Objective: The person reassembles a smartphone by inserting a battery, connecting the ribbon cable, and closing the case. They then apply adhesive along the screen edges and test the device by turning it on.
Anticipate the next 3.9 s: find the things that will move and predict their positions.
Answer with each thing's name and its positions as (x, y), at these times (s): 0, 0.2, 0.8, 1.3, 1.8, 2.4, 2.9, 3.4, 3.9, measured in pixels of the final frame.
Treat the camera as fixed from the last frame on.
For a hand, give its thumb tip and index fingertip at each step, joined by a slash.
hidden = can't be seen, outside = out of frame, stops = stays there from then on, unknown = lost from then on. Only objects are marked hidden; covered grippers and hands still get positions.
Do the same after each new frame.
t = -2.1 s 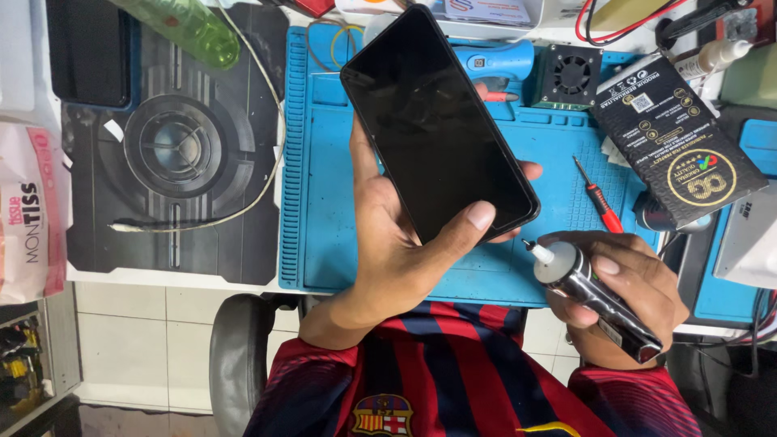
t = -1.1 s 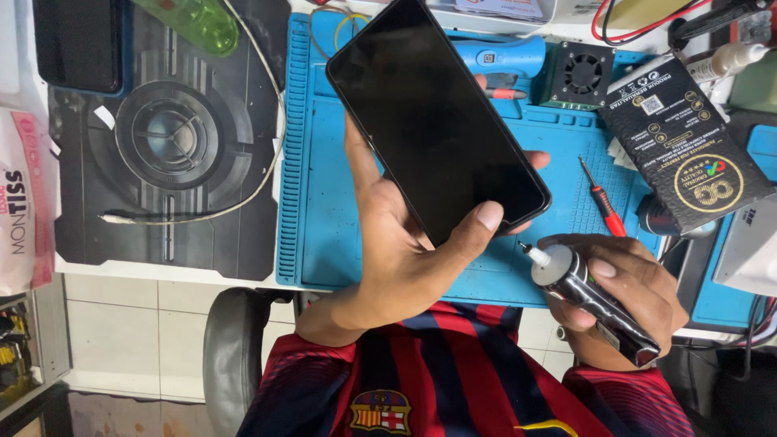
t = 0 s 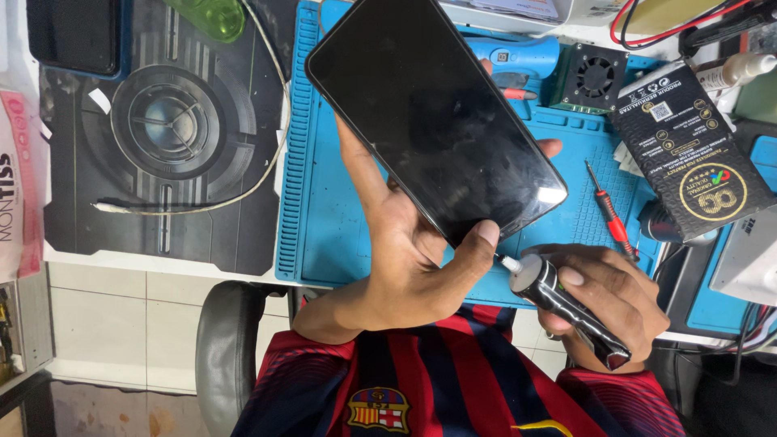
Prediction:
black glue tube with white nozzle: (566, 307) (563, 307) (558, 307) (564, 308) (580, 302) (573, 308) (584, 304) (588, 301) (590, 301)
right hand: (531, 317)/(566, 273) (532, 319)/(565, 272) (527, 314)/(560, 272) (530, 304)/(571, 269) (550, 276)/(590, 264) (539, 297)/(581, 270) (554, 268)/(596, 261) (560, 265)/(598, 257) (562, 264)/(607, 256)

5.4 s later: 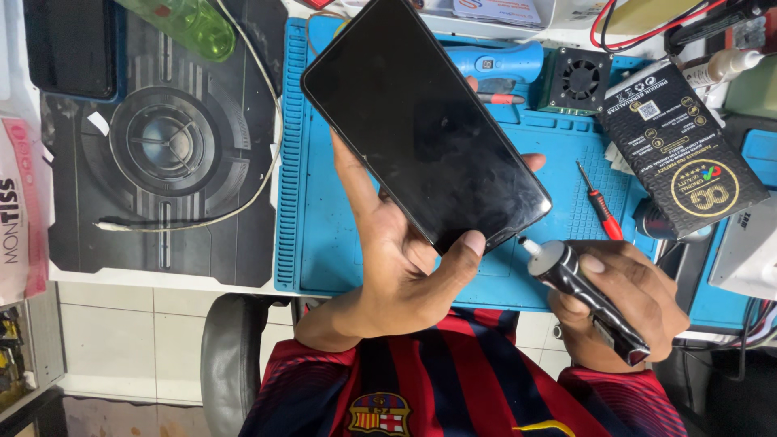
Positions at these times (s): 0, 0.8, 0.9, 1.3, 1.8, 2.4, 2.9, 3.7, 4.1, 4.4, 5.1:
black glue tube with white nozzle: (584, 299) (590, 299) (599, 295) (595, 298) (598, 298) (611, 292) (614, 292) (599, 297) (583, 313) (560, 310) (556, 309)
left hand: (477, 233)/(338, 120) (481, 232)/(339, 119) (483, 233)/(340, 119) (481, 233)/(340, 116) (480, 234)/(337, 118) (482, 235)/(341, 112) (484, 234)/(341, 115) (481, 235)/(341, 116) (484, 228)/(352, 111) (477, 221)/(336, 107) (480, 224)/(336, 114)
right hand: (566, 266)/(598, 254) (575, 269)/(606, 256) (579, 269)/(609, 255) (580, 266)/(610, 255) (584, 267)/(615, 253) (599, 261)/(628, 249) (608, 257)/(633, 245) (581, 270)/(612, 254) (551, 266)/(591, 258) (527, 282)/(561, 266) (521, 292)/(552, 267)

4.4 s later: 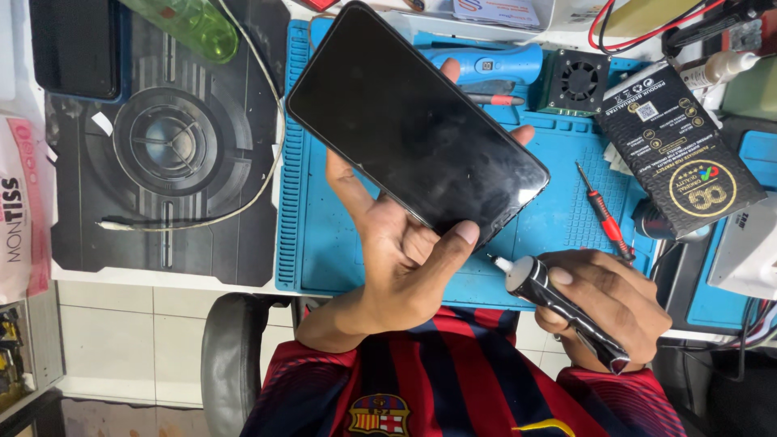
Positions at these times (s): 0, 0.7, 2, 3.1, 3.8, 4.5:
black smartphone: (418, 129) (420, 131) (425, 132) (421, 135) (409, 146) (408, 147)
black glue tube with white nozzle: (563, 311) (559, 310) (549, 315) (639, 319) (578, 316) (587, 313)
left hand: (481, 222)/(341, 108) (483, 225)/(341, 115) (487, 228)/(341, 112) (470, 223)/(347, 91) (443, 229)/(340, 78) (439, 228)/(344, 76)
right hand: (529, 282)/(564, 267) (524, 293)/(555, 268) (517, 302)/(544, 275) (615, 299)/(636, 262) (555, 295)/(583, 273) (564, 296)/(590, 268)

